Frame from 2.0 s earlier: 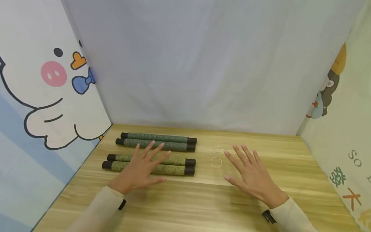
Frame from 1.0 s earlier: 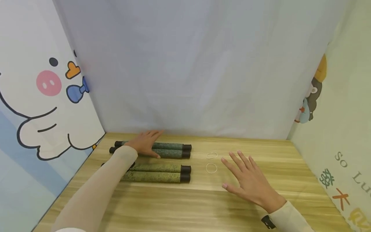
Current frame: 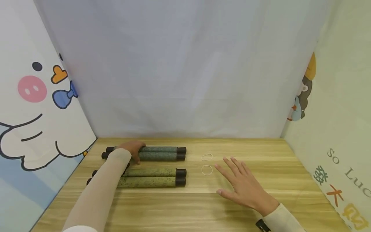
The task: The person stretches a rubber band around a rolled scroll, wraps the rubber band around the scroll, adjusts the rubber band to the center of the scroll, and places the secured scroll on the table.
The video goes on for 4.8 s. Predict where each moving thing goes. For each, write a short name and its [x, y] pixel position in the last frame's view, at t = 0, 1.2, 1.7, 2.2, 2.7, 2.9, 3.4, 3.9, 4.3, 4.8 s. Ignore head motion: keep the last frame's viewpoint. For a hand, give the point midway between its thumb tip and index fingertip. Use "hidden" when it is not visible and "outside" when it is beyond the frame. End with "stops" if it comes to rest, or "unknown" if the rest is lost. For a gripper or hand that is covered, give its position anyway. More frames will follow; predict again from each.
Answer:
teal patterned scroll: [145, 153] [179, 173] [185, 186] [161, 183] [159, 184] [160, 183] [163, 183] [163, 179] [165, 176] [158, 174]
white rubber band: [207, 157] [207, 157] [207, 157] [207, 157] [207, 157] [207, 155] [220, 145] [226, 156] [216, 165] [204, 168]
left hand: [144, 152] [175, 171] [173, 184] [151, 182] [149, 183] [149, 182] [152, 182] [153, 177] [154, 176] [148, 175]
right hand: [212, 174] [189, 170] [193, 183] [201, 146] [208, 153] [207, 151] [217, 135] [220, 147] [210, 161] [201, 170]

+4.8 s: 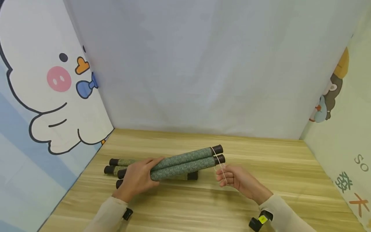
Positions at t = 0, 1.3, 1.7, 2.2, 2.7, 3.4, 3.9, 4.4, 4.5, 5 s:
teal patterned scroll: [172, 167] [185, 152] [193, 159] [196, 155] [188, 162] [187, 164] [191, 166] [189, 155] [189, 155] [184, 154]
white rubber band: [220, 165] [219, 136] [231, 136] [240, 134] [230, 146] [229, 158] [236, 165] [233, 142] [233, 142] [227, 140]
left hand: [162, 168] [178, 156] [186, 161] [186, 159] [177, 164] [173, 164] [177, 163] [178, 156] stops
right hand: [214, 167] [221, 146] [234, 134] [240, 129] [227, 135] [221, 146] [229, 151] [235, 140] [232, 143] [225, 145]

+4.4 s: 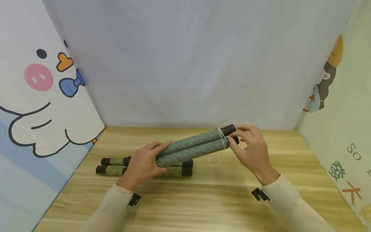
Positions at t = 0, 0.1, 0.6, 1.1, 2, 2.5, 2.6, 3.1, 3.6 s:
teal patterned scroll: [181, 151] [181, 151] [176, 151] [180, 151] [183, 160] [184, 160] [189, 163] [181, 160] [187, 166]
white rubber band: [224, 138] [224, 138] [219, 136] [221, 130] [223, 151] [229, 157] [230, 158] [222, 155] [222, 166]
left hand: [169, 153] [169, 153] [168, 153] [173, 153] [168, 161] [169, 161] [171, 161] [169, 159] [174, 163]
right hand: [227, 135] [224, 138] [218, 140] [218, 133] [226, 152] unknown

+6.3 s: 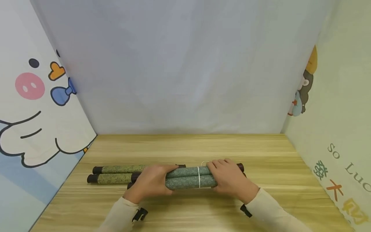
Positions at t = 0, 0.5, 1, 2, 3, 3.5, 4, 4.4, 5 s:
teal patterned scroll: [188, 179] [190, 181] [203, 178] [198, 178] [178, 171] [168, 156] [148, 149] [144, 154] [145, 155]
white rubber band: [199, 177] [198, 180] [206, 178] [196, 178] [173, 159] [161, 150] hidden hidden hidden
left hand: [179, 175] [180, 178] [170, 176] [169, 178] [189, 169] [183, 157] [162, 150] [158, 153] [157, 153]
right hand: [203, 174] [198, 179] [201, 174] [194, 177] [202, 170] [199, 158] [212, 159] [211, 162] [210, 165]

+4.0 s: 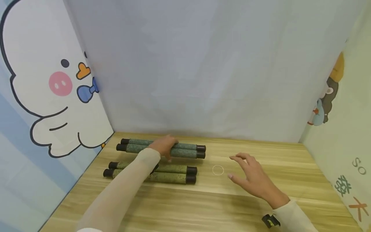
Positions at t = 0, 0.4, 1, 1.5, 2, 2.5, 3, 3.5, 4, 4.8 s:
olive patterned scroll: [154, 173] [154, 173] [154, 173] [154, 173] [154, 173] [152, 174] [172, 180] [188, 184] [154, 169] [171, 172]
white rubber band: [218, 170] [218, 170] [218, 170] [218, 170] [218, 170] [218, 170] [218, 170] [218, 170] [218, 170] [238, 151]
left hand: [174, 151] [170, 153] [169, 153] [169, 155] [159, 171] [160, 171] [181, 180] [182, 181] [151, 169] [165, 171]
right hand: [224, 163] [223, 166] [222, 169] [223, 170] [218, 172] [216, 175] [195, 180] [203, 181] [218, 165] [232, 144]

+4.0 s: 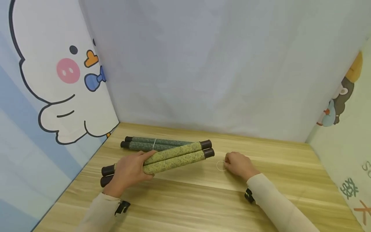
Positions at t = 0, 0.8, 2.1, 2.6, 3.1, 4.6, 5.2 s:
olive patterned scroll: [159, 162] [175, 166] [186, 169] [186, 149] [195, 157] [193, 161] [192, 155]
white rubber band: [221, 166] [244, 148] hidden [221, 157] [229, 147] [230, 162] [229, 140]
left hand: [155, 162] [170, 164] [182, 162] [180, 151] [189, 157] [183, 158] [185, 155]
right hand: [222, 161] [238, 141] unknown

